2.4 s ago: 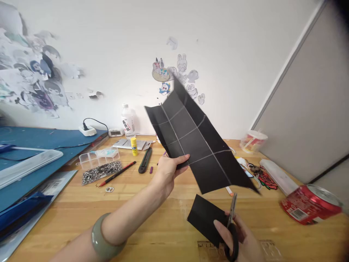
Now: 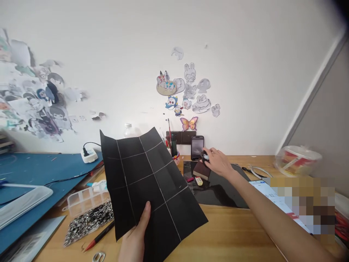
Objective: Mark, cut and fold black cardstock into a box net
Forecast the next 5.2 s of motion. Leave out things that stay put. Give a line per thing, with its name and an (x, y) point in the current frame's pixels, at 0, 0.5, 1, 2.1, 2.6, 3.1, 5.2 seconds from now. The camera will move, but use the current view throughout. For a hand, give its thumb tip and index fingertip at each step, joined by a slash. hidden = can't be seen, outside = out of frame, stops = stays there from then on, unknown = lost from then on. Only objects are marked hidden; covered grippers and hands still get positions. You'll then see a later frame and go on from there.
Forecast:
large black cardstock sheet with grid lines: (148, 189) (144, 175) (165, 191) (167, 193) (175, 197) (173, 199) (186, 204)
left hand: (151, 205)/(146, 198) (147, 191)/(157, 188) (164, 213)/(168, 195) (168, 226)/(181, 208) (170, 232)/(180, 208) (173, 238)/(180, 210) (183, 254)/(189, 220)
right hand: (204, 156)/(203, 150) outside/(223, 236) outside unknown

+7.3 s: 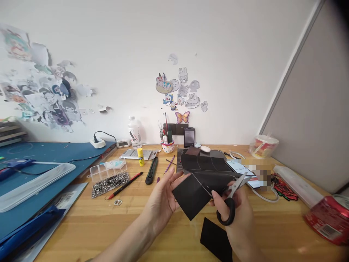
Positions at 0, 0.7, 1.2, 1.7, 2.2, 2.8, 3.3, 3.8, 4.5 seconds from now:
large black cardstock sheet with grid lines: (204, 175) (200, 159) (201, 160) (203, 161) (203, 161) (204, 160) (206, 160) (208, 161) (211, 162)
black-handled scissors: (229, 199) (235, 224) (232, 226) (231, 224) (230, 224) (229, 225) (227, 224) (226, 222) (226, 217)
left hand: (174, 167)/(187, 170) (178, 171)/(176, 163) (178, 171)/(175, 160) (180, 173)/(176, 159) (180, 172)/(174, 158) (180, 172)/(173, 157) (181, 173)/(173, 158) (182, 176)/(176, 160) (185, 178)/(180, 162)
right hand: (211, 187)/(221, 183) (225, 226)/(225, 213) (226, 228)/(221, 227) (223, 229)/(220, 224) (221, 235)/(218, 224) (223, 237)/(221, 224) (221, 235)/(218, 223) (220, 233)/(217, 221) (215, 226)/(222, 219)

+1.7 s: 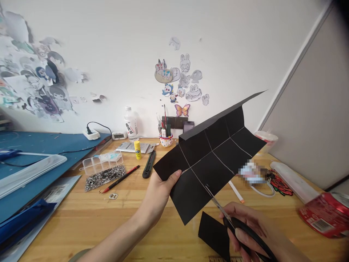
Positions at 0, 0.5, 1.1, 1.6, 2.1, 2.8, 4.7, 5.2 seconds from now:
large black cardstock sheet with grid lines: (206, 156) (206, 156) (207, 155) (209, 155) (212, 156) (215, 158) (216, 156) (216, 144)
black-handled scissors: (233, 222) (232, 222) (231, 223) (230, 223) (228, 220) (229, 215) hidden (224, 230)
left hand: (181, 168)/(176, 153) (181, 168)/(174, 152) (181, 167)/(173, 151) (182, 169)/(173, 152) (183, 171)/(176, 154) (186, 174)/(180, 156) (186, 175)/(178, 154) (181, 169)/(174, 154)
right hand: (225, 227)/(221, 221) (223, 233)/(218, 221) (225, 235)/(222, 222) (223, 234)/(220, 220) (222, 231)/(218, 218) (218, 224)/(225, 217) unknown

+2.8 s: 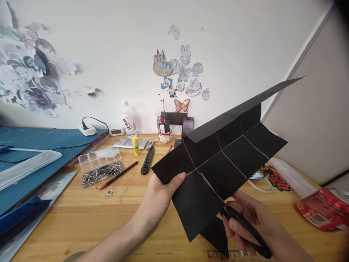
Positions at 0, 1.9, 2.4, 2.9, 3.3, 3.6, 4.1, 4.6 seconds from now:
large black cardstock sheet with grid lines: (216, 154) (218, 152) (218, 140) (186, 158) (173, 167) (160, 176) (158, 179) (156, 176)
black-handled scissors: (230, 213) hidden (224, 227) (212, 193) (240, 194) (240, 179) (204, 173) (209, 172)
small black cardstock rectangle: hidden hidden (187, 188) (185, 200) (219, 201) (225, 189) stops
left hand: (186, 170)/(180, 153) (186, 172)/(177, 150) (180, 166)/(173, 151) (183, 183)/(181, 173) (170, 191)/(173, 189) (149, 207)/(149, 204) (139, 207)/(140, 202) (118, 196)/(122, 188)

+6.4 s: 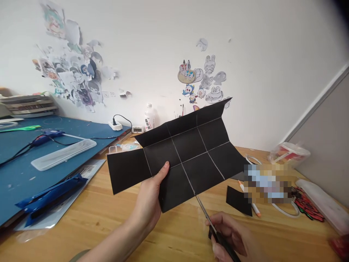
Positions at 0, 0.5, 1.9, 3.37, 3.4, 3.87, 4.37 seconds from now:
large black cardstock sheet with grid lines: (181, 153) (183, 152) (191, 153) (207, 162) (207, 162) (206, 161) (185, 142)
black-handled scissors: (217, 233) (214, 227) (218, 226) (229, 228) (228, 228) (227, 226) (279, 230)
left hand: (170, 161)/(169, 157) (171, 162)/(174, 162) (175, 167)/(179, 166) (187, 174)/(193, 176) (187, 174)/(193, 176) (187, 175)/(192, 175) (174, 150)/(176, 153)
right hand: (205, 245)/(204, 229) (205, 233)/(204, 222) (207, 234)/(207, 221) (211, 239)/(217, 229) (211, 240)/(217, 229) (214, 241)/(213, 224) (271, 206)/(272, 225)

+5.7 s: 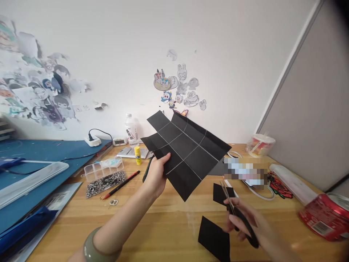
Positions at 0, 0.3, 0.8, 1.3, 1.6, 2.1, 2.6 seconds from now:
black-handled scissors: (236, 211) (226, 226) (220, 219) stops
right hand: (224, 208)/(224, 202) (215, 234)/(214, 222) (209, 224)/(208, 214) (211, 227)/(209, 216) (212, 231)/(210, 218) (211, 228)/(208, 216) (212, 226)/(209, 214)

